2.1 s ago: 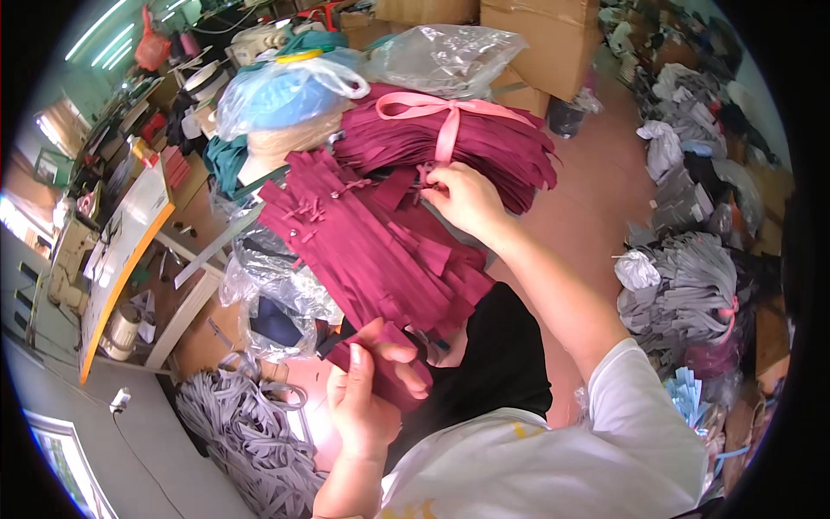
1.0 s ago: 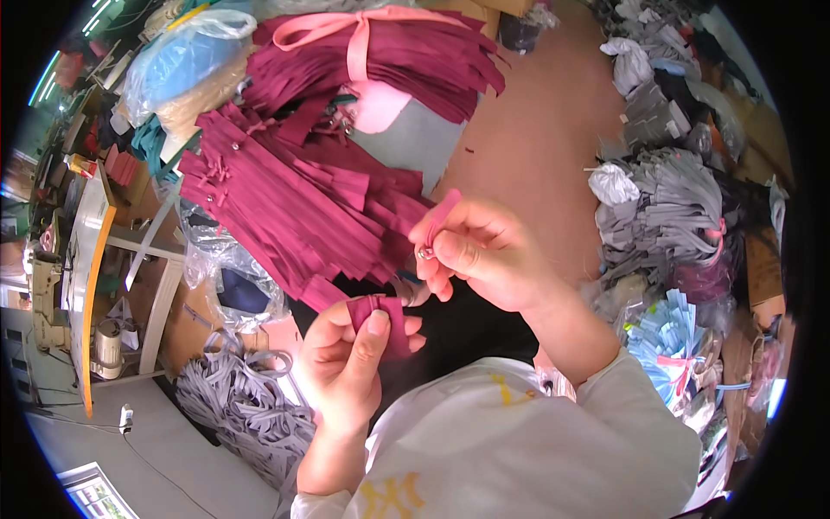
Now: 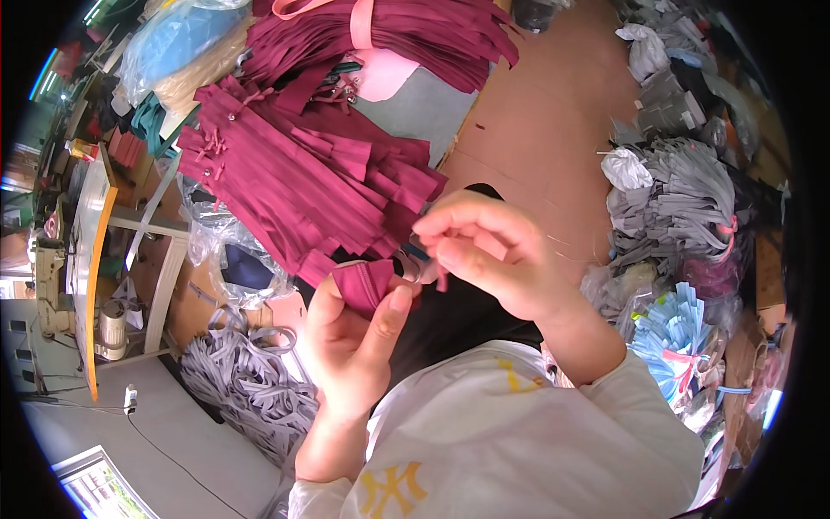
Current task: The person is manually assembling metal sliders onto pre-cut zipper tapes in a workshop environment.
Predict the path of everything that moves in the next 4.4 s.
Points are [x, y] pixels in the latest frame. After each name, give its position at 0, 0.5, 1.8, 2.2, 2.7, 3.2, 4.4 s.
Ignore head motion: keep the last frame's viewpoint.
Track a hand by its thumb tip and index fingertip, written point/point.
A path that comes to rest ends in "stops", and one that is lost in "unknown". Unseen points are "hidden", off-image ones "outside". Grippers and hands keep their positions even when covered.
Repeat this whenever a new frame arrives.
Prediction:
maroon zipper tape: [364, 285] [299, 345] [385, 283] [392, 292] [416, 315] [395, 275] [411, 289]
metal slider with maroon pull: [434, 257] hidden hidden hidden hidden [421, 259] [414, 252]
left hand: [391, 295]/[387, 276] [166, 299]/[166, 263] [389, 323]/[374, 285] [378, 298]/[372, 286] [405, 328]/[428, 267] [402, 298]/[370, 267] [371, 278]/[377, 259]
right hand: [446, 255]/[425, 231] [407, 346]/[399, 335] [401, 289]/[408, 283] [402, 301]/[413, 284] [415, 319]/[402, 305] [428, 271]/[414, 250] [423, 260]/[412, 243]

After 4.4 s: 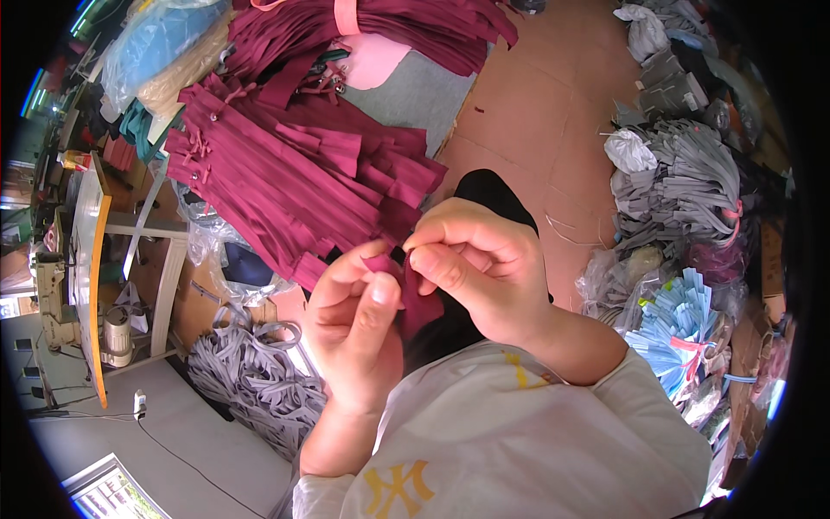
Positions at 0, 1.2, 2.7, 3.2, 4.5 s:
maroon zipper tape: [410, 293] [405, 296] [398, 322] [403, 301] [414, 300]
metal slider with maroon pull: [411, 256] [442, 250] [446, 282] [435, 277] [421, 280]
left hand: [367, 284]/[372, 262] [383, 295]/[372, 282] [431, 313]/[411, 296] [417, 309]/[398, 275] [394, 291]/[404, 281]
right hand: [421, 264]/[409, 245] [453, 261]/[441, 234] [458, 297]/[444, 266] [444, 288]/[431, 262] [436, 279]/[421, 261]

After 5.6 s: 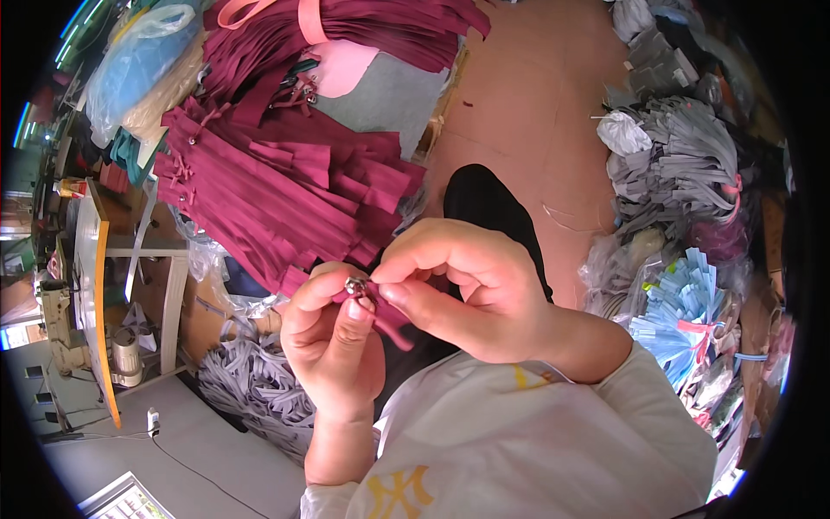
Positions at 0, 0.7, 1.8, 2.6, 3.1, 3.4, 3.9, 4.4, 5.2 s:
maroon zipper tape: [384, 309] [381, 304] [388, 296] [387, 303] [400, 325] [404, 328] [397, 319] [379, 327] [386, 285]
metal slider with maroon pull: [355, 287] [356, 293] [363, 305] [368, 311] [387, 332] [389, 335] [389, 327] [370, 313] [399, 315]
left hand: [354, 315]/[333, 271] [358, 307]/[346, 270] [360, 307]/[354, 290] [358, 319]/[356, 293] [400, 334]/[366, 332] [398, 333]/[374, 329] [398, 322]/[376, 314] [345, 328]/[339, 302] [391, 329]/[370, 315]
right hand: [398, 293]/[389, 279] [395, 307]/[396, 270] [397, 307]/[402, 268] [396, 302]/[408, 276] [413, 305]/[423, 315] [415, 309]/[419, 314] [409, 321]/[426, 297] [399, 306]/[370, 294] [420, 316]/[409, 294]

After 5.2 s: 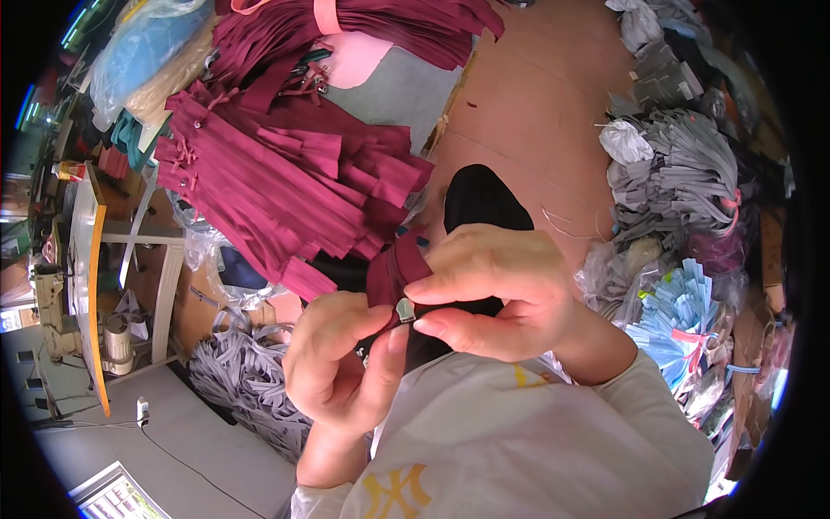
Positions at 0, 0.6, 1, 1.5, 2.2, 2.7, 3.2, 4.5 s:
maroon zipper tape: [394, 279] [405, 284] [400, 288] [394, 274] [389, 277] [401, 277] [398, 288] [407, 315]
metal slider with maroon pull: [405, 310] [411, 324] [399, 314] [395, 303] [396, 310] [399, 312] [399, 301] [377, 279]
left hand: [396, 325]/[376, 310] [410, 335]/[396, 334] [401, 330]/[377, 329] [399, 321]/[379, 314] [401, 330]/[372, 319] [406, 308]/[388, 297] [407, 310]/[391, 290] [375, 301]/[363, 262]
right hand: [428, 312]/[420, 289] [429, 332]/[430, 318] [427, 318]/[423, 293] [420, 319]/[416, 296] [420, 304]/[419, 284] [419, 302]/[427, 292] [425, 301]/[432, 291] [414, 294]/[395, 257]

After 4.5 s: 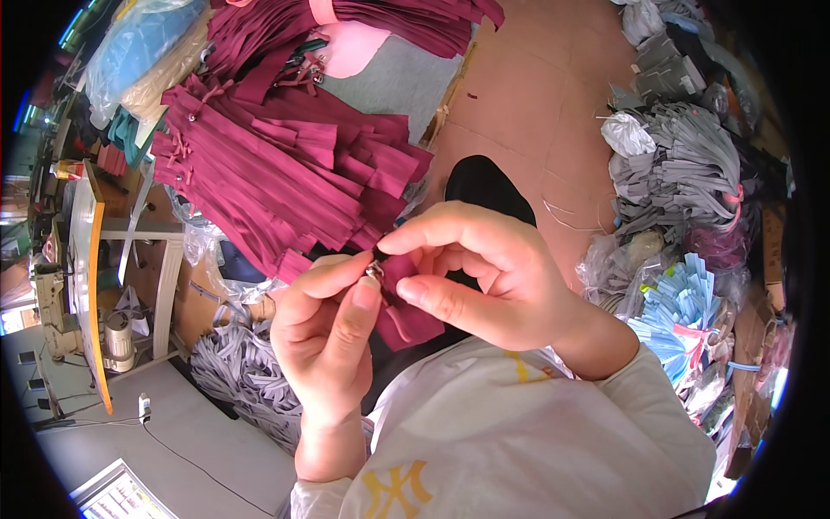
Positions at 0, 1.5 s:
metal slider with maroon pull: [373, 272] [399, 322]
left hand: [372, 295]/[359, 255] [403, 324]/[385, 316]
right hand: [412, 287]/[392, 250] [417, 298]/[406, 261]

